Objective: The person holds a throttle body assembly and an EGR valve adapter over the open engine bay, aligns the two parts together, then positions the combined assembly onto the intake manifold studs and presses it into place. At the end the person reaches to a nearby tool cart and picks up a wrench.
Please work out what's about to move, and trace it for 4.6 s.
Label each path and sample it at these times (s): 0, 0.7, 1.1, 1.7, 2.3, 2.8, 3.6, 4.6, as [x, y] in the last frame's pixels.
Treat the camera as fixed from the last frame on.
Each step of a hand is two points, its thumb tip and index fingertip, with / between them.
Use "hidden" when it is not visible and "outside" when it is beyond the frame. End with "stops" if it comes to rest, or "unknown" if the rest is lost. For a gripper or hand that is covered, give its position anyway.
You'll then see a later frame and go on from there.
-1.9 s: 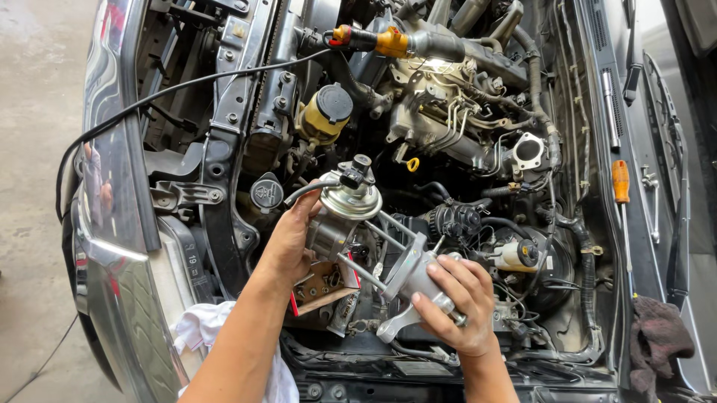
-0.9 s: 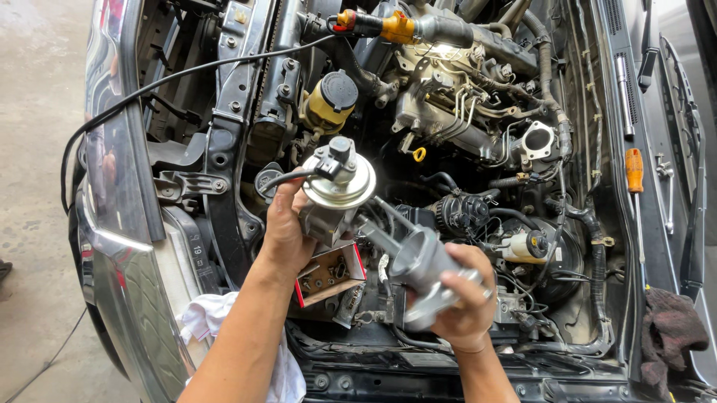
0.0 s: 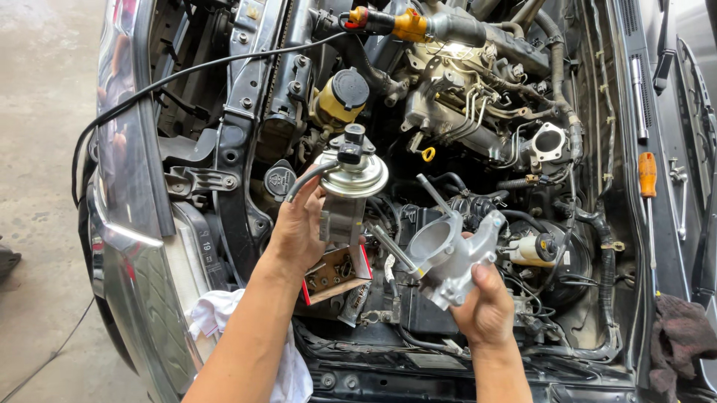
EGR valve with round metal cap and short hose: [348, 185] [372, 207] [329, 175] [348, 157] [370, 209] [382, 201] [378, 204] [394, 219]
aluminium intake adapter with long studs: [450, 256] [468, 267] [464, 262] [457, 266] [460, 284] [471, 310] [462, 308] [447, 267]
left hand: [311, 175]/[344, 171] [339, 212]/[357, 174] [318, 190]/[320, 160] [318, 172]/[339, 163] [363, 216]/[361, 202] [367, 250]/[371, 206] [362, 262]/[380, 205] [375, 238]/[375, 231]
right hand: [479, 267]/[459, 233] [505, 262]/[467, 248] [501, 257]/[461, 247] [497, 258]/[458, 241] [471, 305]/[480, 260] [442, 334]/[483, 318] [452, 329]/[463, 329] [419, 284]/[471, 307]

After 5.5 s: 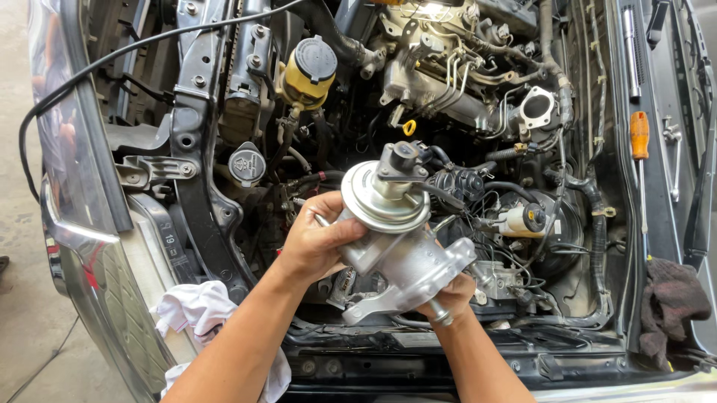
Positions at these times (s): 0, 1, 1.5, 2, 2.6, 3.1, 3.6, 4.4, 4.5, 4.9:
EGR valve with round metal cap and short hose: [381, 207] [376, 205] [368, 192] [394, 242] [478, 200] [421, 210] [414, 214] [402, 197] [401, 197] [444, 213]
aluminium intake adapter with long studs: [423, 270] [421, 250] [425, 228] [409, 309] [424, 222] [351, 201] [351, 196] [351, 192] [350, 193] [376, 207]
left hand: [358, 226]/[378, 200] [388, 267]/[385, 212] [394, 244]/[375, 198] [387, 292]/[400, 231] [437, 304]/[382, 186] [388, 257]/[357, 146] [388, 257]/[369, 185] [383, 256]/[371, 191] [383, 254]/[369, 194] [412, 269]/[367, 175]
right hand: [446, 273]/[407, 217] [452, 261]/[419, 201] [475, 230]/[414, 204] [437, 231]/[392, 234] [482, 227]/[446, 201] [475, 228]/[423, 206] [432, 236]/[419, 219] [431, 276]/[442, 201] [432, 279]/[443, 201] [438, 272]/[429, 223]

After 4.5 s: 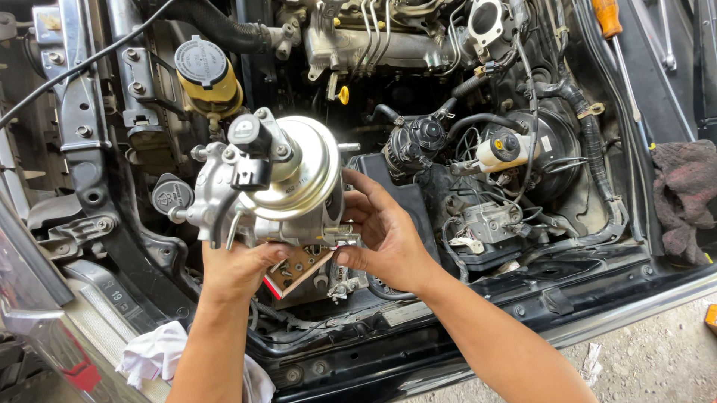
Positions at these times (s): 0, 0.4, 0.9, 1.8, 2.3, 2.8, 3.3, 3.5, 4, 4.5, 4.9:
EGR valve with round metal cap and short hose: [289, 181] [345, 182] [367, 180] [363, 168] [353, 172] [362, 174] stops
aluminium intake adapter with long studs: [224, 196] [266, 201] [292, 202] [292, 199] [286, 198] [295, 201] stops
left hand: [286, 247]/[265, 187] [324, 252]/[247, 169] [322, 249]/[229, 145] [306, 234]/[182, 157] [318, 228]/[219, 140] [328, 232]/[223, 146] [334, 232]/[219, 144] [330, 235]/[221, 147] [326, 232]/[226, 147] [326, 232]/[227, 147] [332, 231]/[228, 146]
right hand: [339, 258]/[343, 169] [351, 248]/[341, 196] [371, 239]/[357, 198] [367, 195]/[333, 179] [358, 218]/[350, 198] [363, 217]/[352, 199] [365, 214]/[353, 197] stops

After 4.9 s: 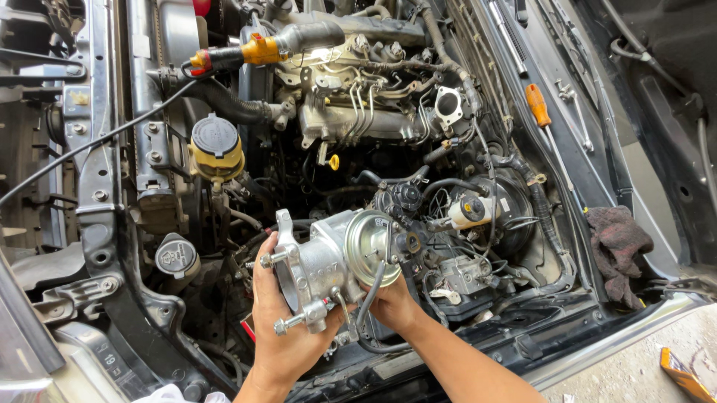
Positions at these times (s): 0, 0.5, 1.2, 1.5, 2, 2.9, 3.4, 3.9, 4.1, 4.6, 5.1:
EGR valve with round metal cap and short hose: [367, 247] [368, 248] [356, 250] [349, 249] [330, 272] [362, 340] [352, 306] [354, 320] [351, 322] [405, 326] [433, 352]
aluminium intake adapter with long studs: [310, 274] [311, 273] [295, 263] [287, 267] [284, 298] [329, 379] [319, 339] [328, 354] [329, 356] [347, 353] [369, 372]
left hand: [352, 301]/[272, 234] [350, 301]/[275, 235] [341, 306]/[273, 220] [337, 307]/[283, 224] [306, 330]/[303, 263] [295, 368]/[337, 309] [307, 338]/[343, 296] [306, 354]/[352, 309] [306, 355]/[348, 307] [383, 375]/[365, 327] outside/[376, 354]
right hand: [364, 282]/[355, 262] [365, 284]/[357, 263] [369, 294]/[362, 255] [398, 292]/[363, 237] [371, 340]/[377, 272] outside/[417, 369] outside/[415, 376] outside/[421, 391] outside/[421, 388] [423, 390]/[425, 311] [453, 398]/[424, 326]

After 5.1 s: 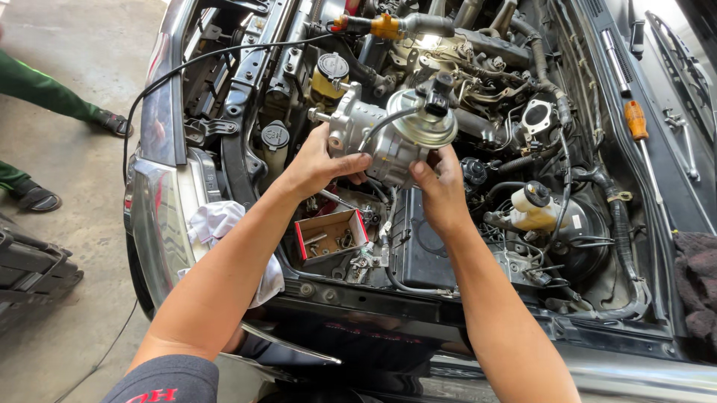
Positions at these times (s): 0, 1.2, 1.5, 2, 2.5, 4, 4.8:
EGR valve with round metal cap and short hose: [412, 132] [421, 134] [453, 125] [555, 105] [594, 119] [446, 150] [457, 151]
aluminium intake adapter with long studs: [353, 127] [364, 130] [393, 128] [482, 89] [511, 97] [391, 147] [401, 151]
left hand: [366, 159]/[365, 135] [371, 169]/[373, 142] [388, 172]/[387, 125] [474, 87]/[460, 75] [494, 124]/[475, 90] [406, 175]/[409, 163] [407, 177]/[397, 126]
right hand: [416, 164]/[415, 137] [428, 153]/[419, 140] [485, 132]/[450, 130] [638, 64]/[547, 68] [690, 94]/[589, 86] [440, 197]/[451, 157] [452, 190]/[451, 163]

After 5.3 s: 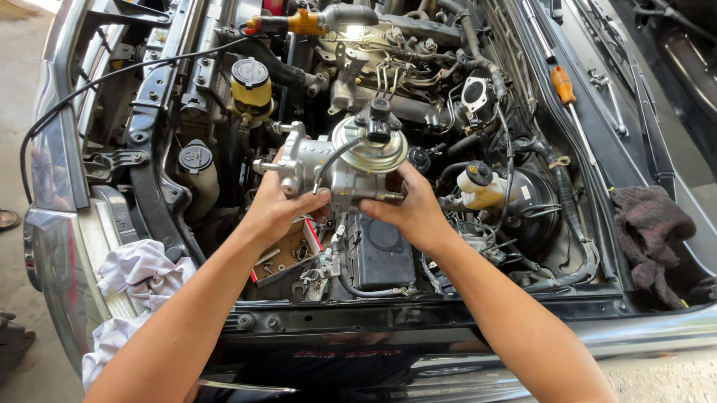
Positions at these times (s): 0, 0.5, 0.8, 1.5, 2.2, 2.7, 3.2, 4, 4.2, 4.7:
EGR valve with round metal cap and short hose: [366, 159] [359, 157] [357, 163] [324, 141] [309, 137] [311, 136] [303, 135] [262, 117] stops
aluminium intake adapter with long studs: [306, 163] [303, 173] [301, 173] [300, 203] [296, 202] [292, 202] [288, 205] [283, 188] stops
left hand: [326, 193]/[314, 145] [339, 202]/[333, 182] [336, 203]/[325, 174] [266, 165]/[318, 144] [244, 154]/[322, 149] [254, 162]/[308, 143] [247, 170]/[297, 144] [203, 152]/[301, 135] [209, 152]/[302, 138] [210, 152]/[303, 136]
right hand: [362, 207]/[368, 161] [362, 201]/[372, 167] [412, 165]/[376, 163] [435, 162]/[377, 155] [377, 198]/[367, 174] [356, 211]/[360, 193] [338, 212]/[335, 179] [357, 208]/[363, 204] [356, 210]/[366, 205] [367, 209]/[375, 214]

